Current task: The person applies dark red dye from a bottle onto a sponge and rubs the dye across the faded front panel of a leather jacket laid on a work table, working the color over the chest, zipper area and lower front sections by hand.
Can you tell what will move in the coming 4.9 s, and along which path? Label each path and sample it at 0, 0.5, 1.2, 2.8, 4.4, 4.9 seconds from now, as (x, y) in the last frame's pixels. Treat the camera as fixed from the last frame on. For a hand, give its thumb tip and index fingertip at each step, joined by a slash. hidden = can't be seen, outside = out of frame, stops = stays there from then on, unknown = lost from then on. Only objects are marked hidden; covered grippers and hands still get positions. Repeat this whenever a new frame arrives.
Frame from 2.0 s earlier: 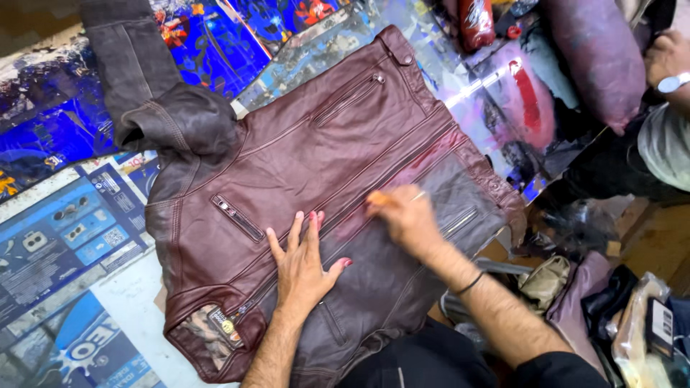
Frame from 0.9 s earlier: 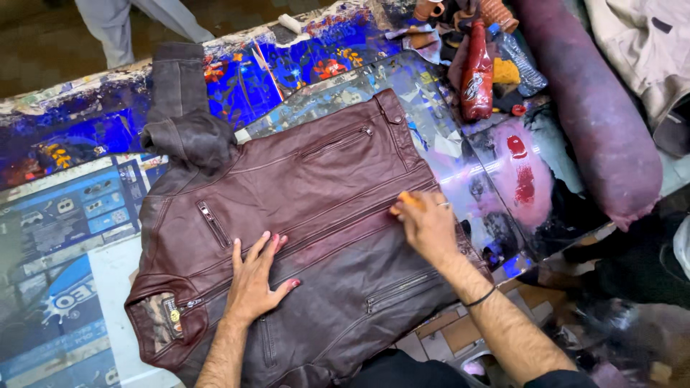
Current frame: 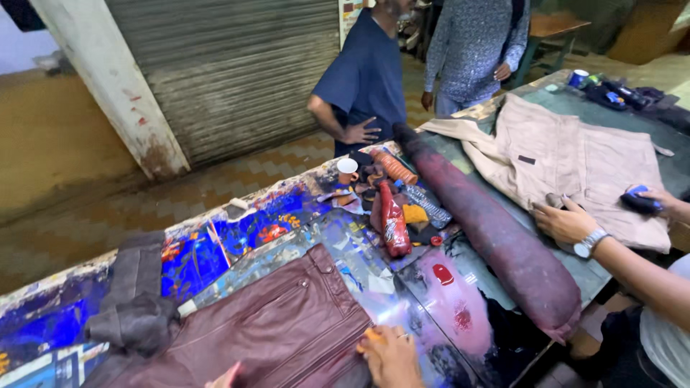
orange sponge stained with red dye: (371, 337) (383, 328) (426, 360) (424, 367) (474, 318) (471, 315)
left hand: (266, 361)/(248, 325) (318, 124)/(338, 111) (342, 304)/(349, 307) (290, 303)/(296, 291) unknown
right hand: (367, 353)/(364, 339) (372, 349)/(369, 331) (432, 336)/(424, 322) (432, 350)/(428, 330) (471, 315)/(466, 309) (479, 315)/(476, 304)

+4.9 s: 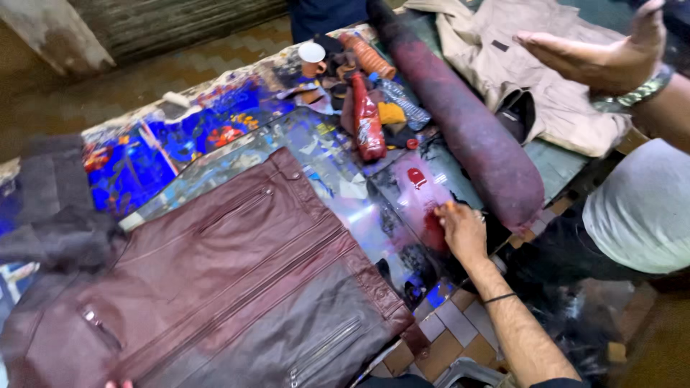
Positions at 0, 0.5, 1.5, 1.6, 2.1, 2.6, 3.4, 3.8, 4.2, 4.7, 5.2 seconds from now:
orange sponge stained with red dye: (440, 214) (424, 240) (309, 329) (286, 349) (201, 367) (215, 337) (236, 327) (222, 343) (245, 312) (276, 294) (251, 323)
left hand: (153, 348)/(126, 332) outside/(118, 375) outside outside outside outside outside outside outside outside outside
right hand: (448, 214)/(446, 203) (433, 237)/(435, 226) (326, 330)/(313, 311) (296, 351)/(294, 327) (209, 372)/(197, 361) (211, 353)/(198, 346) (244, 340)/(229, 331) (238, 342)/(228, 332) (246, 328)/(235, 320) (280, 308)/(269, 300) (264, 328)/(258, 320)

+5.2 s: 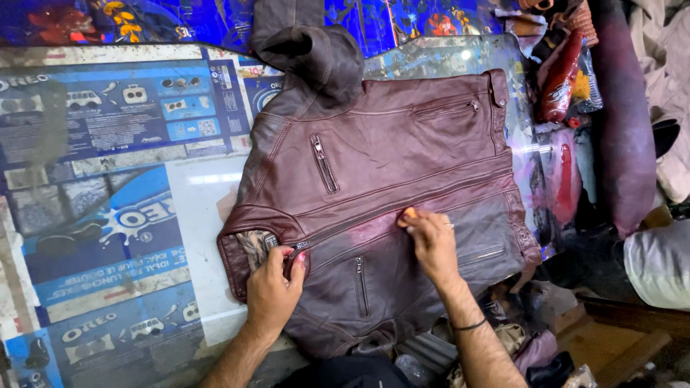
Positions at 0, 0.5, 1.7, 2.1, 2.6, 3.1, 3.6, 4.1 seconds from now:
orange sponge stained with red dye: (408, 216) (346, 244) (354, 231) (324, 241) (319, 239) (310, 261) (335, 249) (316, 253)
left hand: (303, 258)/(291, 251) (299, 254)/(287, 250) (300, 254)/(290, 248) (297, 252)/(291, 246) (291, 250)/(277, 234) (288, 250)/(274, 228) stops
right hand: (420, 224)/(418, 215) (350, 259)/(345, 245) (350, 242)/(348, 231) (329, 248)/(325, 241) (323, 254)/(317, 243) (325, 265)/(314, 262) (340, 264)/(327, 254) (327, 264)/(316, 253)

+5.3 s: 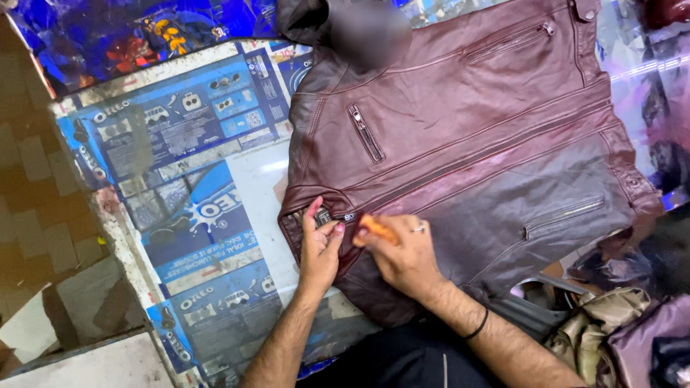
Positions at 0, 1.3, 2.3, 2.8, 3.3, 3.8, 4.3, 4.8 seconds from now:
orange sponge stained with red dye: (375, 228) (382, 226) (447, 193) (463, 186) (403, 195) (445, 178) (482, 160) (554, 131)
left hand: (343, 225)/(322, 197) (341, 235)/(324, 206) (333, 236)/(314, 215) (341, 233)/(321, 211) (345, 226)/(324, 203) (342, 221)/(319, 200) (331, 221)/(303, 201) (325, 222)/(297, 203)
right hand: (377, 243)/(366, 229) (380, 238)/(374, 220) (444, 211)/(430, 198) (460, 201)/(452, 186) (425, 217)/(403, 211) (472, 195)/(463, 192) (503, 178)/(485, 178) (568, 148)/(546, 148)

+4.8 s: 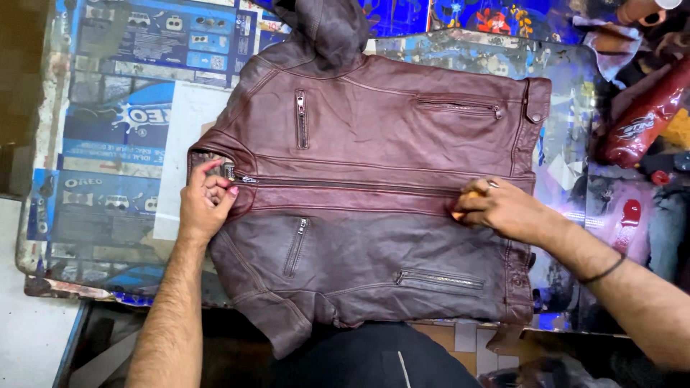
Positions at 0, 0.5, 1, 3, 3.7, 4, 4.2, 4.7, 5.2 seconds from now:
orange sponge stained with red dye: (465, 204) (589, 255) (585, 255) (608, 265) stops
maroon and faded gray leather jacket: (372, 188) (372, 188) (372, 188) (396, 133) (397, 131) (364, 150) stops
left hand: (238, 186)/(221, 157) (224, 180)/(215, 158) (220, 175)/(215, 153) unknown
right hand: (476, 227)/(461, 220) (579, 259)/(599, 257) (583, 270)/(590, 266) (516, 272)/(508, 296) (518, 253)/(514, 277) (515, 249)/(520, 261) (512, 243)/(526, 251) (425, 218)/(455, 182) (553, 257)/(588, 243)

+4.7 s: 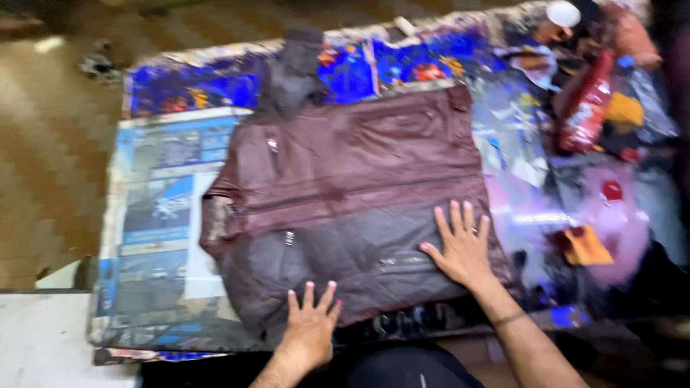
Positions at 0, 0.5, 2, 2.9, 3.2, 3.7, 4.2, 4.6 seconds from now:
orange sponge stained with red dye: (583, 246) (595, 246) (501, 213) (450, 210) (450, 208) (492, 201) (481, 202) (480, 205)
left hand: (336, 340)/(343, 298) (471, 254)/(463, 219) (457, 248)/(457, 224) (437, 244)/(432, 199) (439, 249)/(432, 197) (442, 248)/(438, 202) stops
right hand: (420, 245)/(438, 207) (553, 257)/(581, 235) (513, 229)/(508, 215) (459, 221)/(461, 216) (469, 218)/(468, 213) (499, 215)/(501, 205) (474, 222)/(475, 208) (480, 225)/(473, 211)

